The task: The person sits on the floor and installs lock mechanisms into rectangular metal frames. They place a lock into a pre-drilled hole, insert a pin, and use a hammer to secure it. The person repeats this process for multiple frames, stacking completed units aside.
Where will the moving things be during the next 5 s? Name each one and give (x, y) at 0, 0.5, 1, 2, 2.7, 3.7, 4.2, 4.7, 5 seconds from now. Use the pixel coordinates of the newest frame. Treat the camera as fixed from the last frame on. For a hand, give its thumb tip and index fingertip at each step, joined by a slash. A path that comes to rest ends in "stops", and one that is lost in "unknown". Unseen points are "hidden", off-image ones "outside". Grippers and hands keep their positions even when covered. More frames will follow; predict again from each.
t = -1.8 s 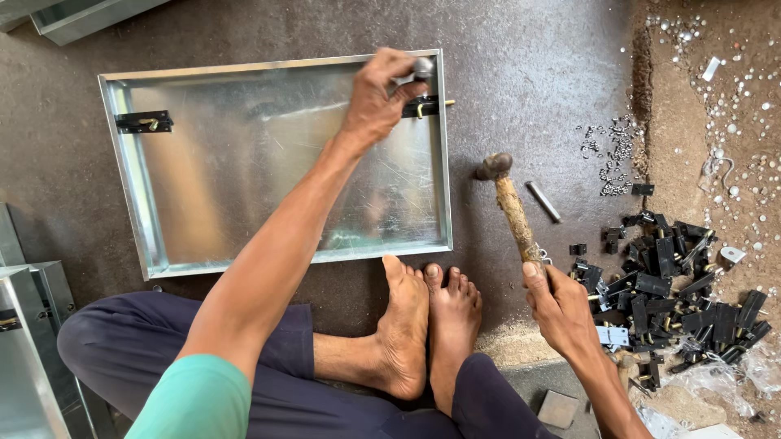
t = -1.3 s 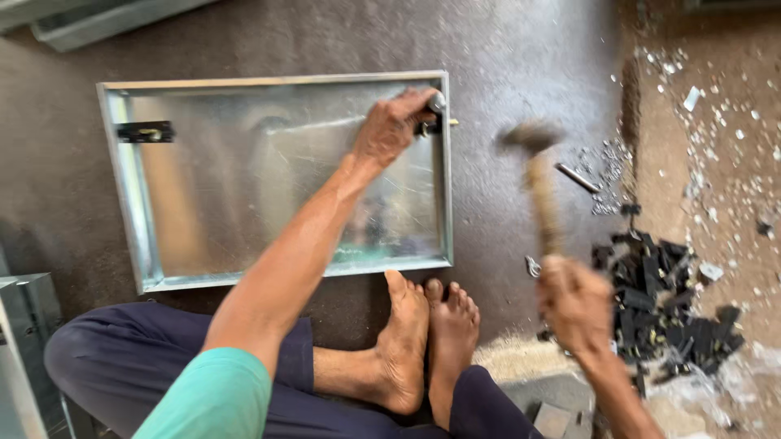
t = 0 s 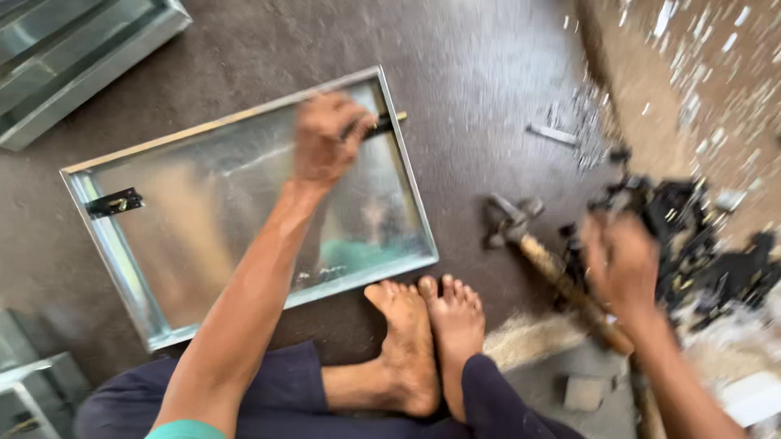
rectangular metal frame: (256, 205) (237, 221) (239, 199) (268, 202) (261, 213) stops
wooden-handled ball-peen hammer: (561, 278) (561, 278) (561, 278) (540, 264) (417, 174) (451, 145) (488, 176) (408, 191) (511, 198)
left hand: (371, 124)/(359, 116) (349, 154)/(339, 142) (302, 301)/(292, 291) (335, 284)/(321, 286) (354, 116)/(322, 86) (357, 126)/(320, 73) (366, 133)/(309, 48) (358, 126)/(308, 60) (365, 117)/(338, 98)
right hand: (584, 226)/(596, 240) (571, 125)/(573, 132) (574, 130)/(581, 109) (549, 298)/(572, 287) (444, 236)/(446, 243) (459, 231)/(455, 242) (453, 240)/(451, 247) (445, 238)/(453, 237) (536, 249)/(545, 269)

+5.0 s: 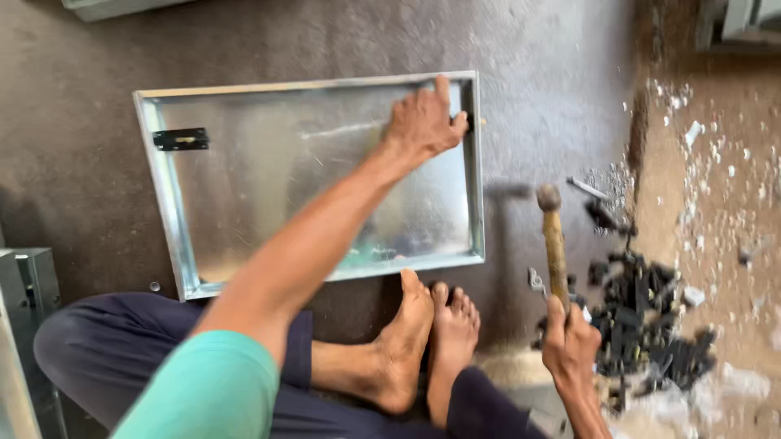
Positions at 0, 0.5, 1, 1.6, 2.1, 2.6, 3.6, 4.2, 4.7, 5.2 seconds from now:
rectangular metal frame: (317, 183) (321, 167) (265, 205) (47, 378) outside outside stops
rectangular metal frame: hidden hidden hidden hidden hidden hidden outside outside outside (407, 224)
wooden-handled ball-peen hammer: (555, 256) (540, 290) (540, 290) (540, 290) (540, 290) (540, 290) (540, 290) (546, 284) (568, 279) (522, 314)
left hand: (457, 130)/(437, 102) (374, 287)/(369, 307) (258, 294)/(273, 284) outside outside outside (133, 314)/(124, 303) unknown
right hand: (554, 308)/(553, 328) (422, 252)/(427, 240) (379, 326)/(380, 303) (286, 364)/(229, 380) (188, 327)/(156, 317) (299, 308)/(287, 291) (477, 272)/(491, 249) (542, 326)/(562, 311) (568, 325)/(582, 313) (653, 343)/(681, 326)

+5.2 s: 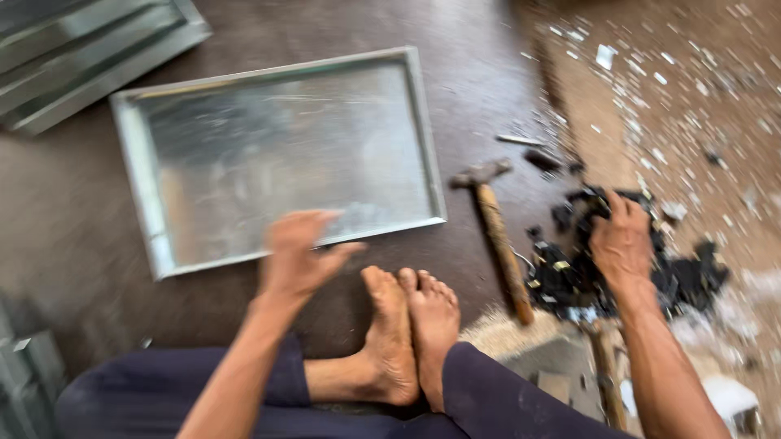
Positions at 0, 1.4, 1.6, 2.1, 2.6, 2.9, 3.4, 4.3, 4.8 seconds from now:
rectangular metal frame: (283, 159) (205, 196) (205, 189) stops
wooden-handled ball-peen hammer: (500, 244) (500, 244) (500, 244) (500, 244) (500, 244) (500, 244) (500, 244) (485, 221) (421, 223)
black latch with brass bolt: hidden (554, 222) (398, 238) (321, 209) (341, 206) (337, 207) (349, 204) (366, 194) (365, 198)
left hand: (358, 247)/(337, 216) (347, 250)/(332, 240) (409, 247)/(399, 220) (315, 220)/(311, 196) (329, 215)/(331, 210) (331, 216)/(328, 204) (343, 212)/(338, 201) (356, 203)/(353, 198) (355, 202)/(351, 202)
right hand: (600, 214)/(613, 187) (532, 230)/(556, 213) (435, 235)/(436, 225) (511, 127)/(511, 123) (409, 181)/(418, 172) (368, 185)/(360, 158) (365, 206)/(372, 201) (487, 269)/(488, 265) (426, 252)/(441, 272)

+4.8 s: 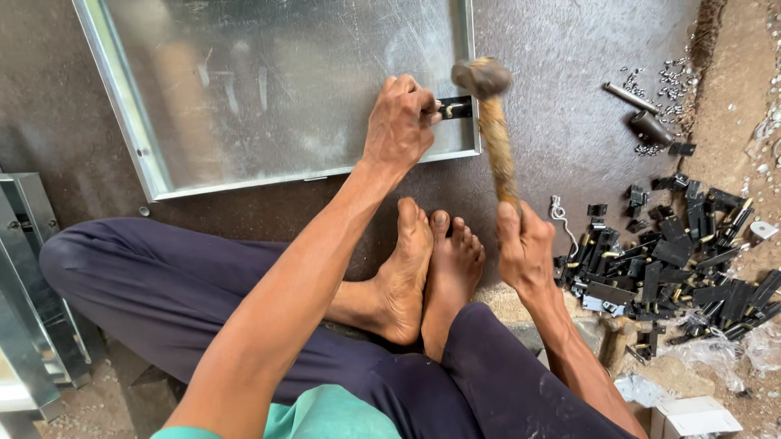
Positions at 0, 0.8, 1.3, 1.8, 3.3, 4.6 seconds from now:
wooden-handled ball-peen hammer: (499, 159) (554, 255) (553, 209) (527, 165) (525, 223) outside
thick dark metal punch: (650, 129) (650, 129) (650, 129) (650, 129) (460, 86) (473, 83)
thin silver metal punch: (631, 99) (631, 99) (471, 68) (463, 79) (546, 178) (546, 178)
black latch with brass bolt: (450, 109) (467, 92) stops
left hand: (436, 110)/(432, 108) (647, 77)/(685, 70) (470, 77)/(477, 65) (458, 70)/(471, 62) (450, 90)/(462, 66) (461, 85)/(478, 68)
right hand: (503, 202)/(505, 225) (544, 299)/(531, 321) (556, 257)/(540, 282) (545, 227)/(541, 251) (530, 271)/(526, 294) (613, 262)/(591, 233)

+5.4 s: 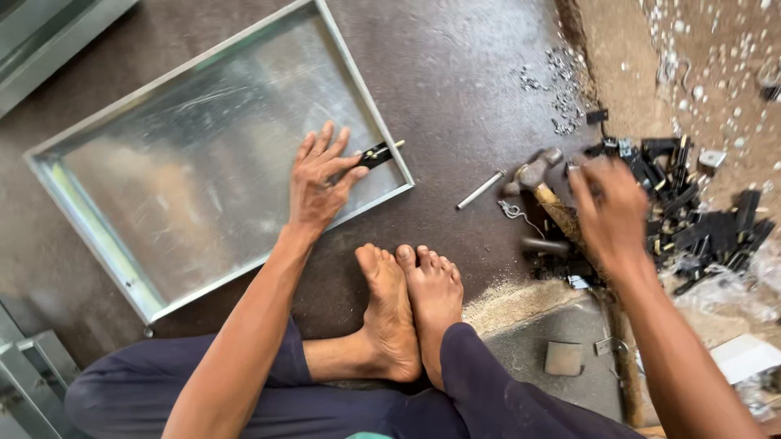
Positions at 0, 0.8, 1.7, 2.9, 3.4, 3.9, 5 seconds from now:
wooden-handled ball-peen hammer: (561, 217) (561, 217) (561, 217) (428, 210) (410, 201) (431, 203) (529, 186)
black latch with brass bolt: (372, 157) (372, 157) (372, 157) (372, 157) (372, 157) (372, 157) (353, 142)
left hand: (365, 172)/(359, 156) (339, 222)/(329, 210) (338, 201)/(321, 193) (349, 211)/(338, 207) (350, 211)/(341, 208) (354, 124)/(340, 119) (365, 125)/(346, 122)
right hand: (574, 179)/(582, 169) (547, 146)/(552, 149) (461, 204)/(473, 174) (447, 249)/(458, 273) (436, 245)/(449, 265) (450, 241)/(462, 259) (527, 239)/(531, 257)

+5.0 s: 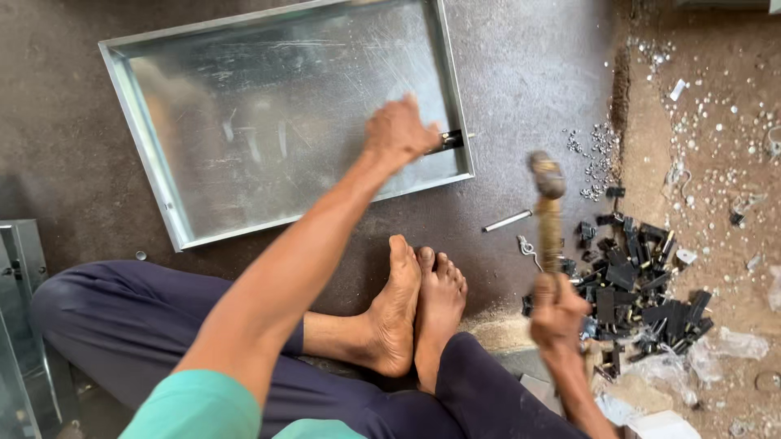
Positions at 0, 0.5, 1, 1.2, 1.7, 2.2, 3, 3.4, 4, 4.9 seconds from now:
rectangular metal frame: (293, 119) (304, 90) outside (269, 94) (254, 120) (236, 117) stops
wooden-handled ball-peen hammer: (549, 232) (578, 209) (545, 235) (535, 243) (535, 243) (535, 243) (535, 243) (535, 243) (535, 243) (465, 178)
black latch with brass bolt: (445, 141) (92, 28) stops
black latch with brass bolt: hidden hidden hidden hidden hidden (489, 211) (365, 83) (384, 82) (393, 86) (403, 99)
left hand: (434, 129)/(415, 119) (397, 193)/(383, 165) outside (275, 257)/(248, 182) (342, 226)/(333, 213) (457, 240)/(459, 196) (356, 90)/(366, 70) (372, 92)/(372, 79) (381, 90)/(380, 77) (398, 100)/(390, 88)
right hand: (547, 278)/(540, 295) (558, 255)/(576, 250) (495, 171)/(516, 145) (480, 173)/(480, 166) (624, 243)/(636, 228) (536, 230)/(544, 215) (560, 136)/(558, 132) (424, 77)/(429, 62) (408, 94)/(417, 99) (472, 214)/(469, 229)

